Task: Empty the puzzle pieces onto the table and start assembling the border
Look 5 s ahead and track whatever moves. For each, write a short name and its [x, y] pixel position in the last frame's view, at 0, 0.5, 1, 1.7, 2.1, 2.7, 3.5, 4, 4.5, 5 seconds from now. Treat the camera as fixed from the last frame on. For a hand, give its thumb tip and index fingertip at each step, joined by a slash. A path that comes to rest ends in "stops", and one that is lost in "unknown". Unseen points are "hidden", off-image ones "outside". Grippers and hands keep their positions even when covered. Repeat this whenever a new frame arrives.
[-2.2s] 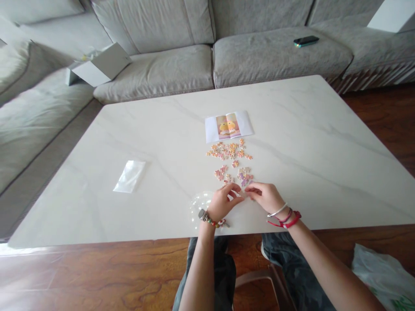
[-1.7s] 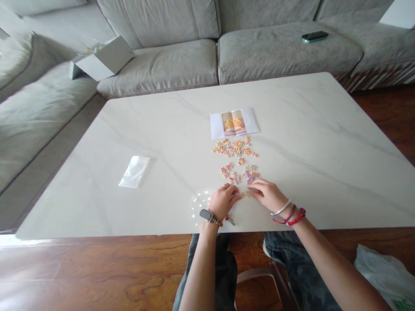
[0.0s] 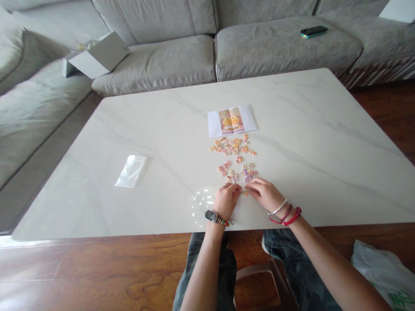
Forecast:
beige puzzle edge piece: hidden hidden hidden hidden [264, 183] [264, 182] [265, 181] [255, 185] [245, 188] [231, 191]
left hand: [238, 192]/[242, 191] [233, 195]/[238, 190] [236, 197]/[237, 194] [236, 199]/[238, 196] [236, 199]/[238, 194] [226, 186]/[231, 184] [220, 183]/[224, 180] [227, 183]/[231, 180] [242, 193]/[243, 185] [229, 194]/[232, 191]
right hand: [251, 190]/[245, 190] [249, 193]/[243, 194] [250, 196]/[243, 196] [251, 196]/[244, 196] [248, 198]/[246, 201] [264, 180]/[257, 176] [267, 184]/[266, 183] [256, 187]/[256, 187] [249, 189]/[250, 187] [251, 188]/[248, 184]

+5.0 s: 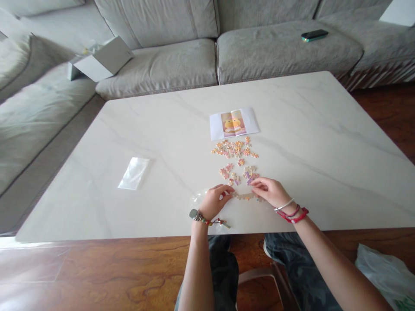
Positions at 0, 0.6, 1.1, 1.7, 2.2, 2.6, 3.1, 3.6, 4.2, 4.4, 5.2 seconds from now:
purple puzzle piece: hidden hidden hidden hidden hidden hidden hidden hidden [247, 174] [259, 169] [270, 170]
left hand: [231, 196]/[235, 194] [233, 196]/[236, 196] [234, 201]/[236, 196] [232, 199]/[232, 196] [217, 180]/[218, 181] [215, 175]/[218, 171] [224, 178]/[228, 174] [234, 182]/[235, 180] [232, 180]/[234, 175] [241, 181]/[241, 176] [231, 200]/[232, 198]
right hand: [253, 191]/[250, 187] [254, 191]/[250, 189] [255, 191]/[251, 190] [261, 187]/[256, 187] [269, 172]/[264, 172] [258, 174]/[251, 168] [264, 175]/[256, 170] [256, 177]/[254, 176] [245, 176]/[246, 176] [257, 171]/[257, 171] [248, 199]/[243, 196]

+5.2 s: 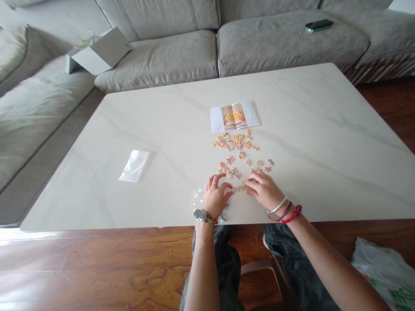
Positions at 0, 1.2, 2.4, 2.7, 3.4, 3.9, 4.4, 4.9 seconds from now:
pinkish beige puzzle piece: hidden hidden hidden hidden [228, 181] [226, 182] [231, 187] [235, 189]
left hand: [232, 192]/[232, 189] [234, 191]/[236, 188] [215, 179]/[214, 170] [220, 178]/[220, 174] [225, 185]/[228, 178] [224, 185]/[225, 180] [229, 188]/[230, 186] [234, 194]/[235, 192]
right hand: [248, 190]/[243, 187] [244, 189]/[239, 189] [255, 182]/[246, 179] [253, 188]/[249, 188] [259, 188]/[252, 188] [263, 183]/[256, 182] [259, 183]/[252, 183] [246, 198]/[241, 195]

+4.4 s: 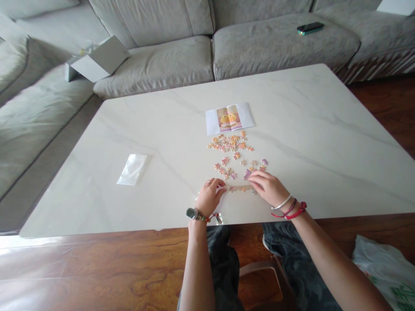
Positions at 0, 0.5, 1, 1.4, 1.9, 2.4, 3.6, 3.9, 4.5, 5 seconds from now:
joined puzzle border section: [242, 188] [236, 189] [234, 189] [233, 189] [237, 188] [246, 187] stops
tan puzzle edge piece: hidden hidden hidden hidden hidden [244, 162] [244, 162] [242, 162] [235, 199] [235, 198]
left hand: [225, 189]/[226, 187] [230, 195]/[231, 192] [231, 195]/[232, 192] [227, 191]/[230, 189] [228, 191]/[232, 189] [229, 192]/[231, 189] [211, 178]/[213, 173] [209, 180]/[211, 175] [224, 196]/[231, 191] [230, 198]/[234, 192]
right hand: [253, 183]/[247, 183] [242, 198]/[236, 195] [240, 198]/[234, 195] [239, 198]/[232, 194] [246, 191]/[240, 187] [274, 171]/[268, 168] [251, 165]/[247, 160] [243, 164]/[244, 164] [238, 199]/[236, 202] [238, 198]/[236, 201]

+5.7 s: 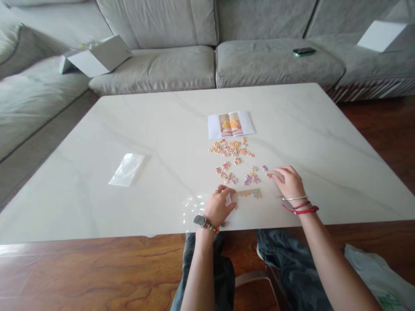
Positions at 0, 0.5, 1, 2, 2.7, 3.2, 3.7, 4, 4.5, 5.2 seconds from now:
joined puzzle border section: [247, 193] [247, 193] [247, 193] [247, 193] [247, 193] [256, 192] [256, 192] [253, 189] stops
pale green puzzle edge piece: [255, 168] [254, 167] [262, 192] stops
left hand: [233, 202]/[235, 192] [213, 181]/[214, 175] [253, 202]/[258, 199] [254, 207]/[262, 199] [252, 205]/[262, 197] [251, 200]/[259, 193] [245, 199]/[255, 192] [241, 192]/[248, 186] [225, 181]/[227, 178] [224, 180]/[226, 180]
right hand: [272, 176]/[270, 172] [257, 171]/[252, 168] [263, 195]/[261, 195] [263, 194]/[263, 197] [267, 201]/[260, 202] [262, 199]/[255, 190] [263, 200]/[255, 190] [269, 177]/[264, 172] [267, 170]/[264, 167] [261, 177]/[256, 176]

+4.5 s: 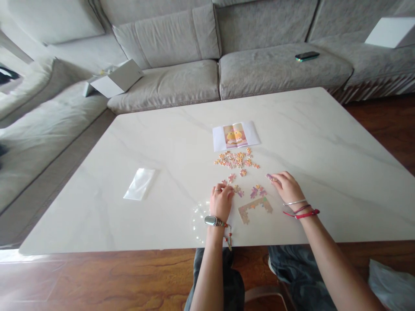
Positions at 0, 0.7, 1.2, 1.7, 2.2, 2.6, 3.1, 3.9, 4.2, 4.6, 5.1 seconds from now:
pastel puzzle edge piece: hidden [263, 187] [274, 207] [275, 211] [273, 211] [271, 210] [273, 213] stops
left hand: [232, 194]/[233, 190] [230, 193]/[232, 193] [260, 210]/[262, 208] [268, 219]/[272, 211] [269, 214]/[271, 210] [268, 212]/[271, 211] [268, 212]/[273, 206] [233, 195]/[235, 193] [233, 194]/[235, 192] [236, 191]/[236, 185] [236, 191]/[234, 185]
right hand: [273, 182]/[270, 178] [268, 191]/[262, 189] [275, 210]/[273, 208] [276, 212]/[276, 213] [276, 211]/[276, 216] [276, 211]/[270, 210] [275, 184]/[269, 178] [255, 190]/[252, 188] [254, 186]/[253, 186] [256, 188]/[253, 187] [273, 185]/[271, 185]

